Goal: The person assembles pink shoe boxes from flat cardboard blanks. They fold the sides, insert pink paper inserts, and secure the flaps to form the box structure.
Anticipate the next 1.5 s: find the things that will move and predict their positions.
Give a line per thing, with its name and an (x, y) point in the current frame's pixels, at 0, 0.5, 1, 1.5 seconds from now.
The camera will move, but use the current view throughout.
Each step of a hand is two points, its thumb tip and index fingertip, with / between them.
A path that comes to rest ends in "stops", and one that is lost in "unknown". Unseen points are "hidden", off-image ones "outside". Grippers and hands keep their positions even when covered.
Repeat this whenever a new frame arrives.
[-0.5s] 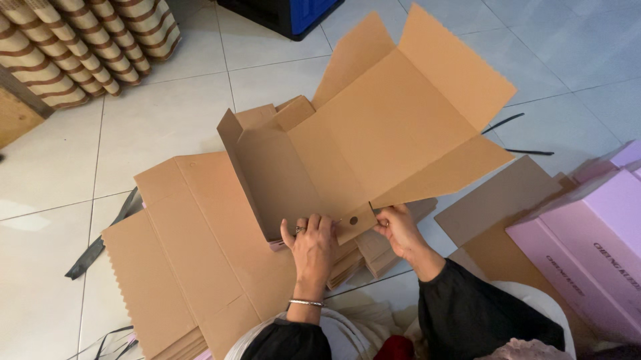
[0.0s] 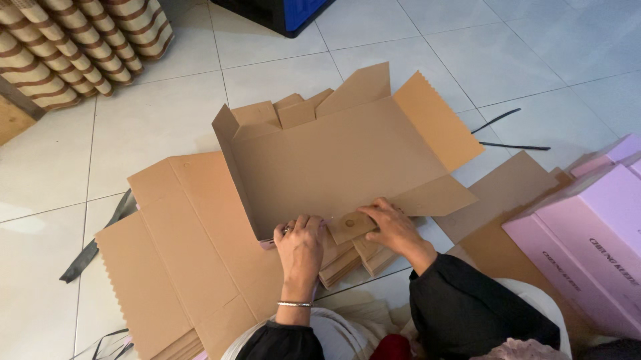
partly folded cardboard shoe box: (335, 160) (337, 159) (367, 134) (349, 135)
left hand: (317, 225)/(318, 220) (315, 230)/(321, 225) (325, 231)/(333, 224) (322, 229)/(323, 227)
right hand: (369, 239)/(361, 210) (360, 206)/(363, 203) (346, 221)/(347, 213) (347, 217)/(335, 207)

